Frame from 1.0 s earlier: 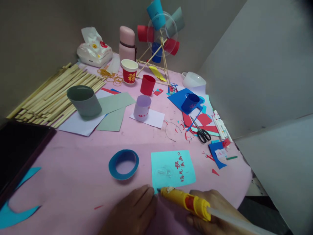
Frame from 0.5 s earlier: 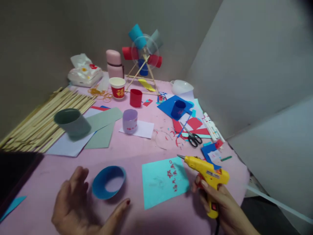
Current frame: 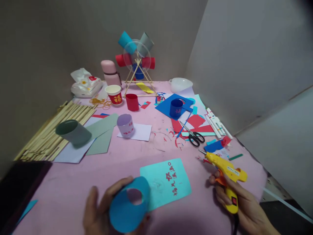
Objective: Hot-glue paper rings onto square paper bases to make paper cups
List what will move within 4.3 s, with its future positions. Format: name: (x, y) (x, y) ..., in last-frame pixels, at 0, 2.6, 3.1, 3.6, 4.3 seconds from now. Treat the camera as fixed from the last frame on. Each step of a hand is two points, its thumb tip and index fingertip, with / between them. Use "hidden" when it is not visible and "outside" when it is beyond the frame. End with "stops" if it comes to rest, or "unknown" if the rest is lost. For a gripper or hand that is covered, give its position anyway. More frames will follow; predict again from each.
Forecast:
light blue paper ring: hidden (137, 207) (156, 194) (166, 191) (168, 185)

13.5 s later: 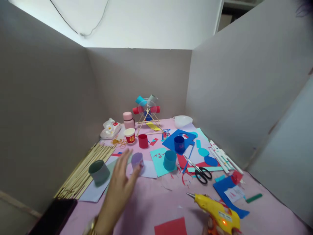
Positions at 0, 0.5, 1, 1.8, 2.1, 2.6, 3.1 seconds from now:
red paper ring: (143, 141) (147, 140) (158, 185) outside outside stops
left hand: (138, 166)/(134, 152) (150, 134)/(148, 132) (158, 186)/(157, 189) outside/(160, 204) outside/(174, 203) outside/(173, 203) outside/(161, 198)

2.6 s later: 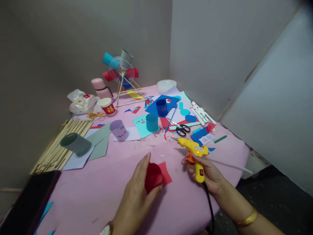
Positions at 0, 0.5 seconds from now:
left hand: (157, 182)/(150, 155) (156, 189)/(138, 154)

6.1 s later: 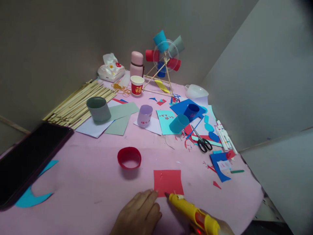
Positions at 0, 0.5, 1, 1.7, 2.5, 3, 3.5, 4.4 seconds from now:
yellow hot glue gun: hidden hidden hidden (198, 192) hidden hidden (186, 193) (193, 184)
left hand: (156, 214)/(158, 211) (156, 212)/(159, 208) (156, 211)/(157, 208) (155, 211)/(158, 208) (150, 213)/(157, 209) (152, 211)/(158, 208) (154, 213)/(158, 210) (156, 211)/(157, 209)

